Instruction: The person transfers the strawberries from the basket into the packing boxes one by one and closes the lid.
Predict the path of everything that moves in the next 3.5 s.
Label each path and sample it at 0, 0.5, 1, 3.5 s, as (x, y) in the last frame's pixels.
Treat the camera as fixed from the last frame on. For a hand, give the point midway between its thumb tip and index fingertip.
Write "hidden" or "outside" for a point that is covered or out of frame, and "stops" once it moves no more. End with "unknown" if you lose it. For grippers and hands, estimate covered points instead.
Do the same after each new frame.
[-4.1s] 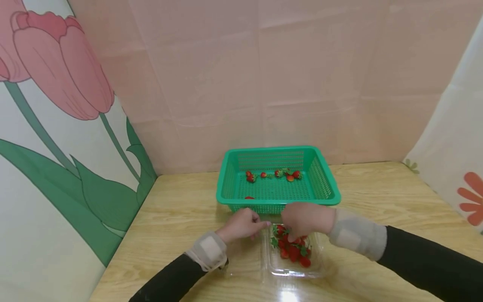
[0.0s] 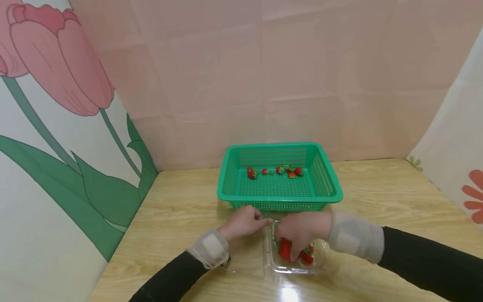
large red strawberry: (285, 248) (283, 258) (284, 257) (287, 259)
right hand: (303, 254) (303, 258) (304, 255) (308, 172)

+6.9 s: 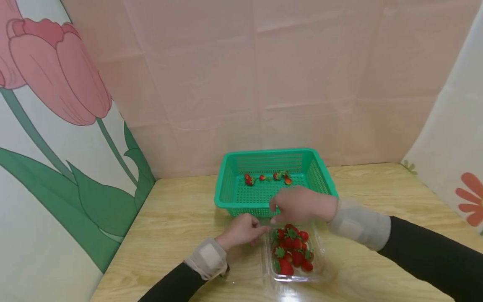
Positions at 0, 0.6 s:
right hand: (286, 218) (292, 173)

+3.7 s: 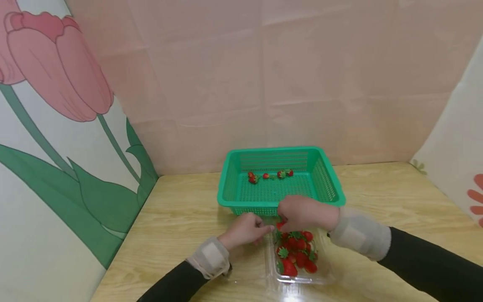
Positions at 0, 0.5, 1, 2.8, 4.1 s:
orange-red strawberry: (281, 226) (278, 239) (279, 242) stops
right hand: (298, 225) (294, 240) (294, 243) unknown

